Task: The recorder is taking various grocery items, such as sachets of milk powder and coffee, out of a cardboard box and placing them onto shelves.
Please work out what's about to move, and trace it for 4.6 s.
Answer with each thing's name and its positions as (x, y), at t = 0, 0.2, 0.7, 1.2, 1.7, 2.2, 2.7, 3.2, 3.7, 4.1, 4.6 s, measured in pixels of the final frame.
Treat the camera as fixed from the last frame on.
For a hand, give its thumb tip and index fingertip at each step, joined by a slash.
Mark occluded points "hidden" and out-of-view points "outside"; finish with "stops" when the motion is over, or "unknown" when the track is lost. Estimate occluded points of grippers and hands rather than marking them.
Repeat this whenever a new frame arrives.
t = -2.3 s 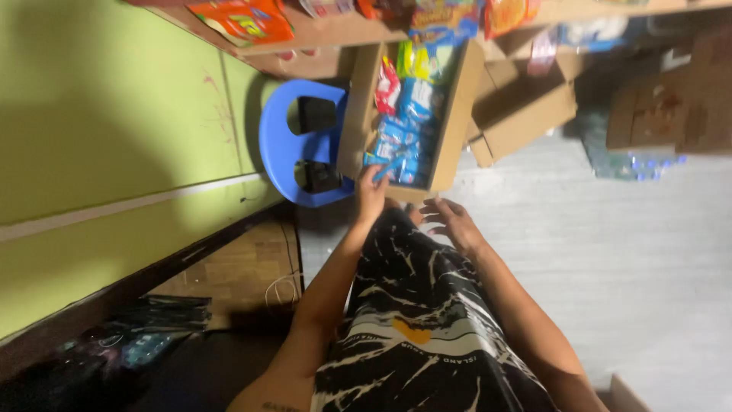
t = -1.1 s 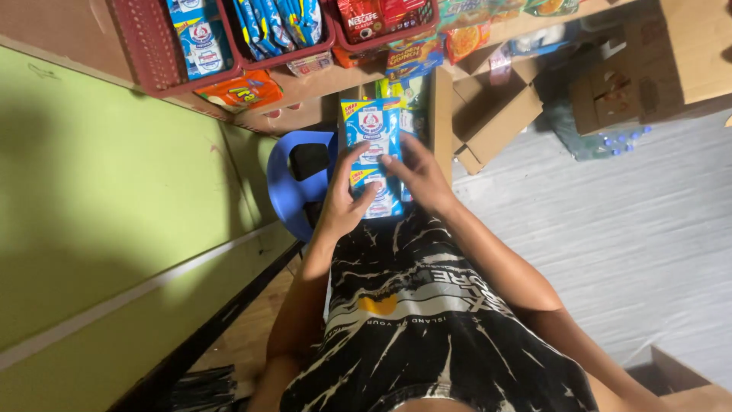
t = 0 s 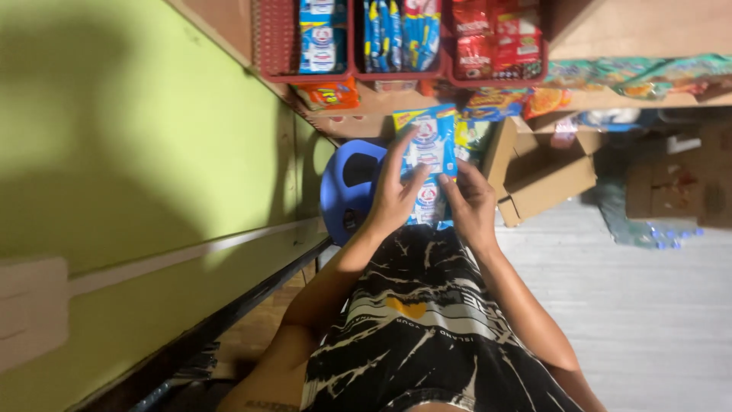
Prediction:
blue milk powder sachet strip: (427, 165) (394, 141) (317, 18) (324, 23) (325, 45) stops
left hand: (429, 167)/(415, 130) (394, 134)/(379, 100) outside (338, 19)/outside (335, 31)/outside (411, 178)/(402, 187) (415, 184)/(412, 181) (433, 198)/(429, 194) (424, 176)/(403, 171) (420, 180)/(406, 182) (426, 182)/(425, 177)
right hand: (442, 179)/(446, 159) (435, 179)/(444, 152) (431, 185)/(436, 163) (430, 185)/(433, 164) (439, 185)/(437, 175) (470, 207)/(463, 220) (478, 216)/(477, 217) (477, 210)/(476, 210) (485, 232)/(485, 234) (481, 233)/(479, 236) (478, 225)/(475, 230)

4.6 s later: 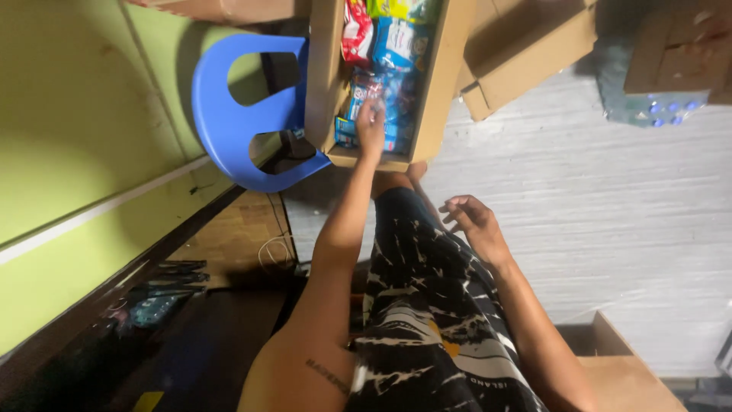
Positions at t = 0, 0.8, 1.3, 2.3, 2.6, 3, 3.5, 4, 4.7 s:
blue milk powder sachet strip: (387, 97) (395, 183) (343, 199) outside outside outside outside outside outside
left hand: (382, 108)/(379, 100) (383, 256)/(393, 254) (362, 267)/(339, 214) (21, 36)/outside outside outside outside (149, 40)/outside (367, 134)/(365, 130)
right hand: (451, 206)/(447, 206) (411, 165)/(394, 147) (350, 183)/(345, 145) (351, 200)/(352, 143) (345, 192)/(344, 144) (326, 200)/(318, 162) (336, 194)/(326, 160) (397, 193)/(395, 183) (457, 182)/(444, 183)

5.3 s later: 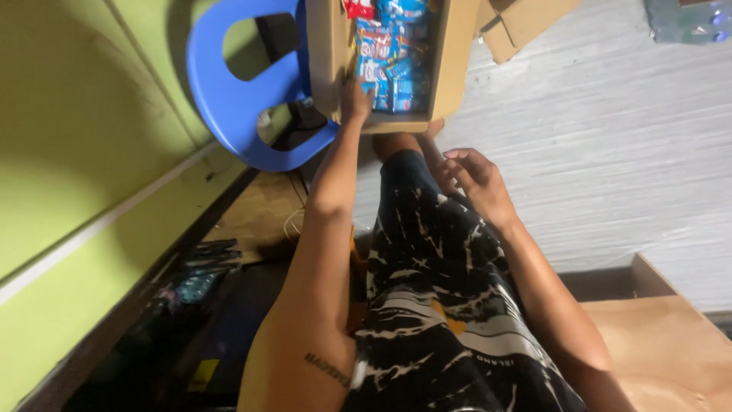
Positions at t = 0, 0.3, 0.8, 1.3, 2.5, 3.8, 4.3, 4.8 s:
long blue milk powder sachet strip: (375, 78) (377, 83) (381, 81) (390, 96) (337, 141) (393, 227) (393, 194) (270, 131)
left hand: (374, 87)/(364, 76) (374, 69)/(360, 48) (382, 78)/(367, 49) (384, 95)/(374, 87) (274, 225)/(199, 197) (364, 311)/(359, 313) (406, 295)/(379, 244) (193, 251)/(145, 209)
right hand: (449, 164)/(445, 157) (462, 168)/(458, 162) (459, 171)/(456, 165) (457, 181)/(452, 174) (411, 232)/(407, 220) (401, 348)/(447, 326) (434, 268)/(438, 249) (382, 244)/(377, 216)

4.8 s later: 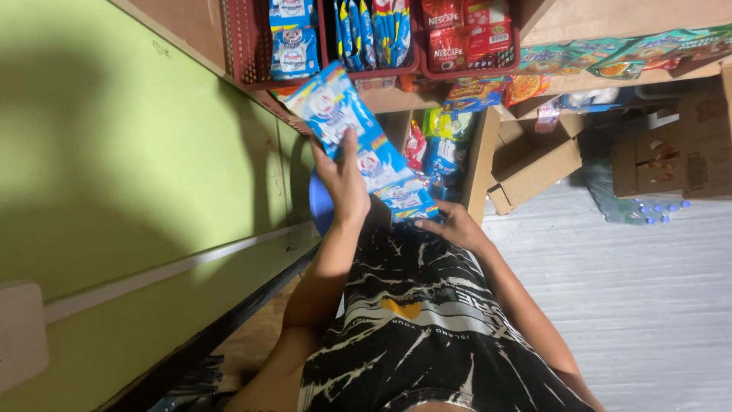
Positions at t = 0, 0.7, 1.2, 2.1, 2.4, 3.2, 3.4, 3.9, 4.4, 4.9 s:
long blue milk powder sachet strip: (364, 147) (412, 163) (421, 166) (439, 176) (436, 178) (418, 163) (419, 154) (423, 158) (431, 175) (442, 192)
left hand: (348, 133)/(332, 118) (409, 173)/(394, 151) (400, 186)/(402, 158) (406, 173)/(416, 168) (415, 186)/(418, 155) (399, 156)/(387, 133) (406, 165)/(397, 141) (388, 157)/(388, 138) (404, 160)/(418, 160) (428, 196)/(425, 172)
right hand: (418, 225)/(415, 210) (429, 200)/(434, 169) (435, 194)/(456, 170) (461, 168)/(474, 150) (455, 163)/(474, 142) (455, 215)/(461, 185) (447, 206)/(447, 189) (464, 208)/(463, 198) (465, 188)/(465, 179) (467, 171)/(484, 150)

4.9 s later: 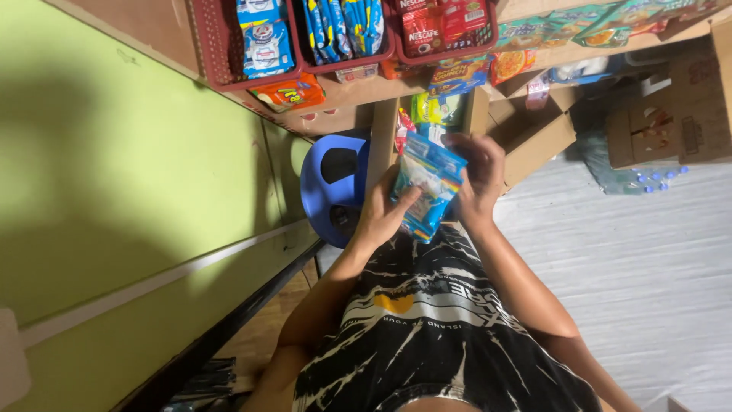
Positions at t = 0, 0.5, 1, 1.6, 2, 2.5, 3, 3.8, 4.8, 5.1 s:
long blue milk powder sachet strip: (428, 185) (420, 167) (399, 180) (259, 19) (269, 19) (230, 49) stops
single blue milk powder sachet: hidden hidden hidden hidden hidden hidden hidden (424, 190) (415, 156) (410, 169)
left hand: (419, 190)/(415, 166) (416, 177)/(389, 157) (395, 170)/(391, 157) outside outside (237, 5)/outside (354, 155)/(351, 161) (415, 200)/(410, 191) (413, 162)/(408, 159) (402, 180)/(399, 176)
right hand: (456, 162)/(471, 139) (421, 177)/(444, 136) (425, 154)/(425, 133) (421, 168)/(409, 156) (414, 171)/(404, 162) (411, 178)/(401, 180) (449, 194)/(444, 205) (467, 201)/(464, 204) (465, 206)/(460, 213) (454, 186)/(444, 191)

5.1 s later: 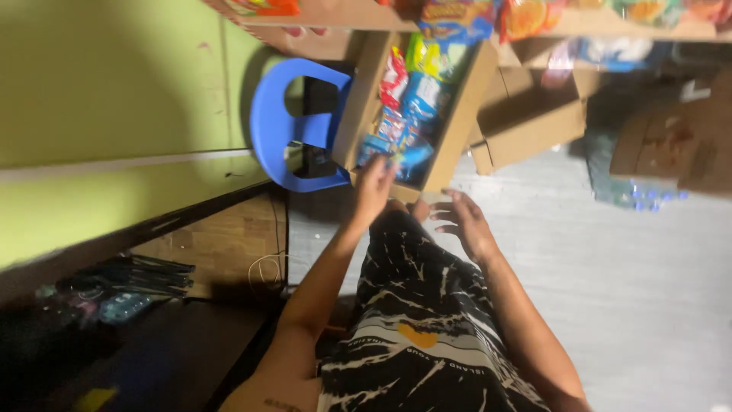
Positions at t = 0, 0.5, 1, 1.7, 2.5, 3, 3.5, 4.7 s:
single blue milk powder sachet: (409, 157) (378, 187) (165, 57) outside outside hidden hidden hidden
blue sachet pack: hidden hidden hidden hidden hidden hidden (429, 181) (437, 129)
left hand: (397, 168)/(395, 162) (372, 215)/(353, 180) (166, 69)/(123, 30) outside outside outside (385, 159)/(385, 167) (443, 139)/(446, 133)
right hand: (456, 194)/(443, 192) (398, 190)/(397, 167) (396, 193)/(388, 174) (387, 182)/(383, 167) (390, 179)/(386, 166) (425, 192)/(419, 183) (454, 208)/(451, 221) (484, 208)/(481, 203)

